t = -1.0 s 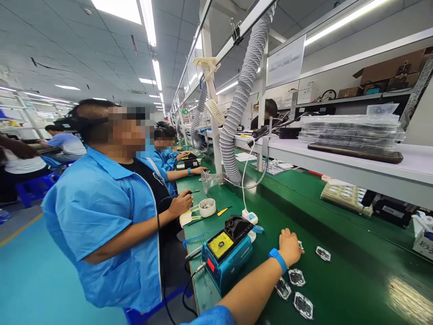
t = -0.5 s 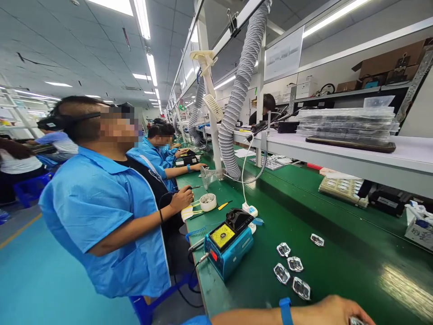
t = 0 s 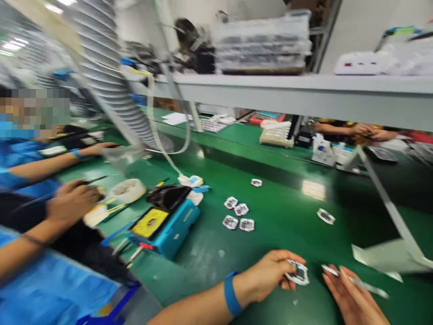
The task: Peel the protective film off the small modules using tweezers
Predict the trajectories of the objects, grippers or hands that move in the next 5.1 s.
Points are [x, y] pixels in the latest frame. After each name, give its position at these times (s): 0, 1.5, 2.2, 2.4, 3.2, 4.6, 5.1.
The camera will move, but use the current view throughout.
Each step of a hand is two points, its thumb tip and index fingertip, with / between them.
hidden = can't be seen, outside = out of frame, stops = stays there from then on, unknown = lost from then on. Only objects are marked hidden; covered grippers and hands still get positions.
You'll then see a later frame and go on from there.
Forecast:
metal tweezers: [355, 282] [357, 317] [352, 289] [349, 282] [355, 286] [358, 289] [360, 290]
small white electronic module: [297, 273] [307, 284] [306, 282] [307, 281] [309, 282] stops
left hand: [298, 270]/[306, 266] [313, 298]/[317, 282] [308, 274]/[313, 275] [310, 274]/[312, 273] [316, 287]/[316, 277] [320, 289]/[316, 277] [321, 289]/[317, 277]
right hand: [342, 272]/[337, 272] [321, 296]/[323, 294] [325, 282]/[328, 282] [326, 278]/[329, 280] [328, 279]/[331, 281] [333, 282]/[335, 284] [333, 284]/[336, 288]

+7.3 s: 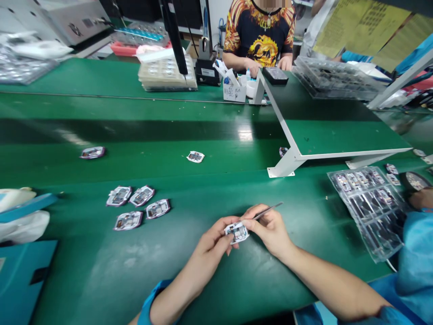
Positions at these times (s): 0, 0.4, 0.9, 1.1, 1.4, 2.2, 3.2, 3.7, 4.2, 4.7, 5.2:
metal tweezers: [262, 213] [263, 214] [263, 217] [263, 216] [263, 214] [263, 215] [268, 227] [267, 222] [267, 220] [263, 216] [265, 220]
left hand: [237, 232]/[242, 223] [237, 234]/[243, 224] [237, 233]/[244, 224] [237, 234]/[243, 222] [234, 226]/[240, 218] [234, 221]/[239, 226] [230, 221]/[236, 228] [230, 222]/[237, 228] [232, 221]/[237, 229] stops
right hand: [243, 221]/[246, 219] [244, 223]/[247, 223] [243, 226]/[246, 227] [243, 225]/[246, 225] [244, 223]/[247, 219] [244, 223]/[247, 221] [243, 234]/[243, 234] [245, 228]/[245, 228] [246, 226]/[246, 227] [245, 225]/[246, 222] [243, 227]/[244, 227]

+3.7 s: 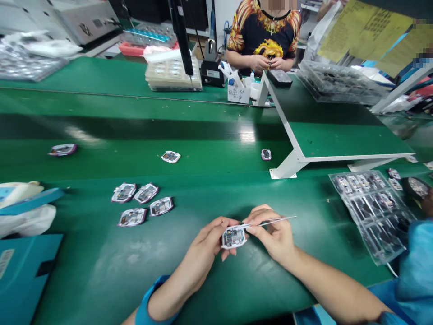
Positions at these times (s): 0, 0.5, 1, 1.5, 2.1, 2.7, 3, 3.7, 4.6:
metal tweezers: [271, 222] [270, 220] [267, 216] [268, 220] [269, 221] [270, 223] [269, 232] [289, 190] [254, 161]
small white electronic module: [234, 237] [234, 236] [234, 236] [233, 236] [234, 233] [234, 233] [232, 234] [270, 201] [328, 140]
small white electronic module: [170, 156] [170, 156] [170, 156] [170, 156] [170, 156] [170, 156] [170, 156] [170, 156] [132, 156]
small purple-edged electronic module: [266, 154] [266, 154] [266, 154] [266, 154] [266, 154] [266, 154] [266, 154] [266, 154] [236, 155]
left hand: [234, 221]/[240, 227] [235, 220]/[240, 228] [237, 224]/[239, 230] [237, 223]/[239, 230] [241, 228]/[241, 227] [241, 227]/[241, 225] [237, 224]/[239, 226] [230, 227]/[239, 206] [158, 159]/[151, 155]
right hand: [248, 227]/[249, 227] [249, 225]/[249, 226] [248, 224]/[249, 222] [246, 226]/[248, 226] [247, 225]/[248, 226] [245, 227]/[247, 229] [245, 233]/[245, 234] [276, 197]/[273, 185] [246, 160]/[250, 156]

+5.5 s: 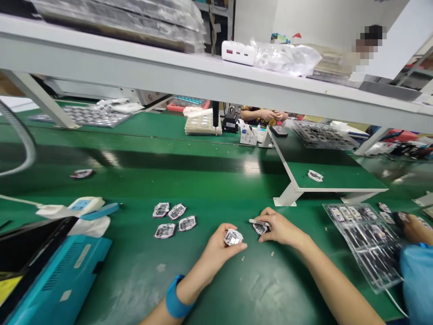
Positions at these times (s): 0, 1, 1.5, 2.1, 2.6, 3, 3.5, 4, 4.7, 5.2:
metal tweezers: [261, 223] [277, 228] [275, 241] [273, 231] [271, 230] [272, 230] [271, 233] [268, 229] stops
small white electronic module: [233, 237] [243, 246] [245, 248] [243, 246] [241, 250] stops
left hand: [245, 244]/[236, 231] [252, 246]/[249, 232] [255, 248]/[249, 235] [247, 236]/[247, 233] [247, 237]/[246, 236] [248, 237]/[247, 237] [249, 236]/[248, 237] [252, 243]/[246, 238] [252, 246]/[247, 238] [250, 247]/[247, 238]
right hand: [259, 243]/[251, 222] [262, 235]/[264, 232] [256, 246]/[255, 245] [257, 236]/[260, 235] [255, 235]/[258, 235] [256, 234]/[259, 234] [254, 239]/[257, 240] [255, 233]/[259, 232] stops

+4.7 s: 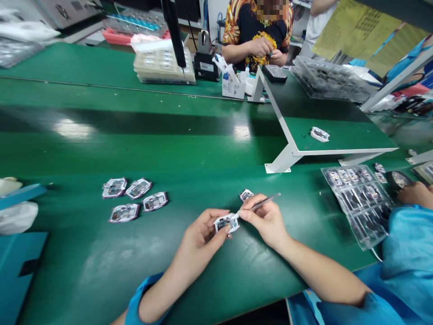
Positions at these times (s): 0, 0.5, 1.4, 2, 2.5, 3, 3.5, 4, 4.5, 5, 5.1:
metal tweezers: [258, 205] [259, 206] [262, 210] [262, 211] [260, 213] [258, 210] [258, 206] [259, 207] [259, 209] [272, 196] [279, 191]
small white electronic module: [227, 223] [226, 223] [225, 224] [226, 223] [224, 224] [228, 224] [229, 225] [230, 225] [229, 225] [211, 217] [184, 214]
left hand: [235, 227]/[230, 216] [233, 228]/[230, 216] [233, 228]/[230, 215] [233, 226]/[229, 215] [232, 217]/[228, 214] [226, 214]/[230, 214] [231, 219]/[232, 216] [233, 225]/[233, 216] [232, 225]/[233, 216] [207, 213]/[213, 208] [185, 212]/[191, 205]
right hand: [240, 213]/[246, 210] [240, 213]/[247, 212] [240, 219]/[247, 219] [240, 218]/[246, 221] [237, 218]/[243, 221] [237, 218]/[240, 217] [238, 214]/[243, 213] [238, 216]/[243, 214] [237, 218]/[242, 217] [254, 199]/[257, 197] [263, 192]/[266, 190]

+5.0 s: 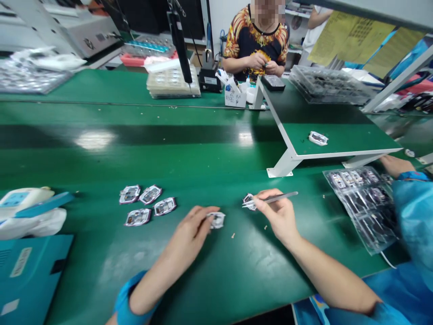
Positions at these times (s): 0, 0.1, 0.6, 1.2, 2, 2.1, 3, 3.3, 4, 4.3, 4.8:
metal tweezers: [271, 199] [278, 194] [282, 190] [273, 213] [259, 232] [259, 231] [262, 209] [262, 217] [261, 207] stops
small white electronic module: [215, 220] [190, 218] [171, 225] stops
small purple-edged electronic module: [250, 201] [250, 201] [250, 201] [231, 221] [231, 229] [231, 227] [229, 225] [230, 224] stops
left hand: [211, 216]/[217, 212] [192, 215]/[197, 210] [245, 213]/[249, 194] [241, 229]/[236, 212] [242, 235]/[239, 222] [241, 235]/[239, 220] [231, 219]/[236, 214] [234, 219]/[238, 214] [236, 226]/[238, 213] [232, 222]/[238, 213] [233, 224]/[239, 214]
right hand: [254, 202]/[258, 200] [262, 195]/[266, 194] [266, 190]/[270, 189] [251, 220]/[255, 217] [236, 235]/[233, 237] [236, 234]/[234, 236] [243, 216]/[247, 213] [239, 223]/[243, 223] [243, 215]/[248, 213] stops

